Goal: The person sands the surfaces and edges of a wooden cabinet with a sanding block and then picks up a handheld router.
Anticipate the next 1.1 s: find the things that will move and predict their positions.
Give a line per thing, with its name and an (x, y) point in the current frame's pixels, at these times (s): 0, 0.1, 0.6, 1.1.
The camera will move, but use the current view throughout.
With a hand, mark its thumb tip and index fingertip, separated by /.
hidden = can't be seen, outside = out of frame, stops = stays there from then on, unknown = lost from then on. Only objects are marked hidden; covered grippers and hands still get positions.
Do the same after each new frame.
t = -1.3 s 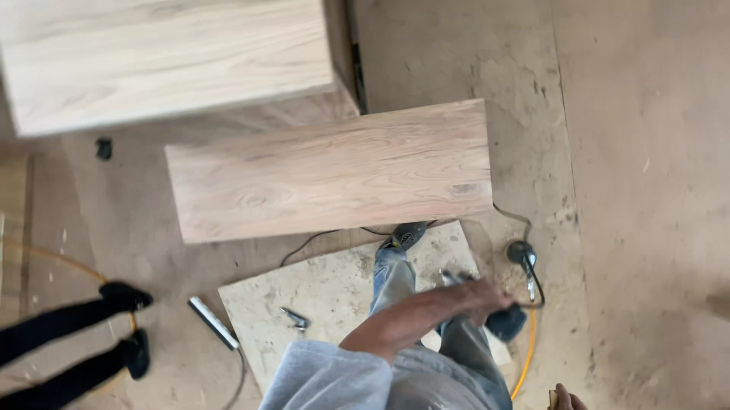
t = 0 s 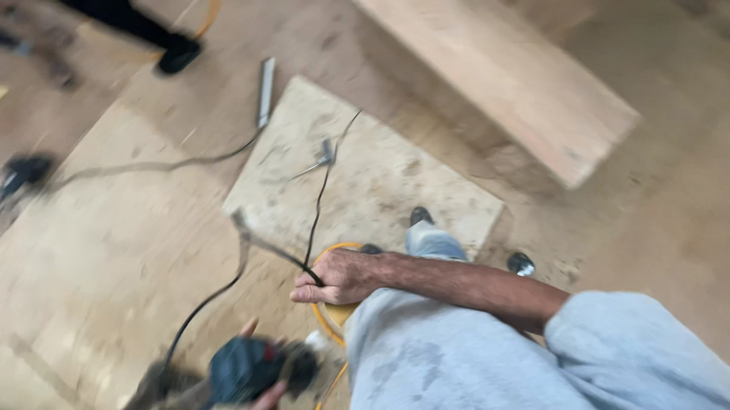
blue handheld router with black cord: (305, 345) (261, 367) (213, 156) outside
flat yellow sanding block: (340, 312) (316, 320) (297, 144) (300, 87)
right hand: (303, 285)/(320, 288) (261, 308)/(286, 311) (244, 149)/(254, 152) (283, 63)/(271, 88)

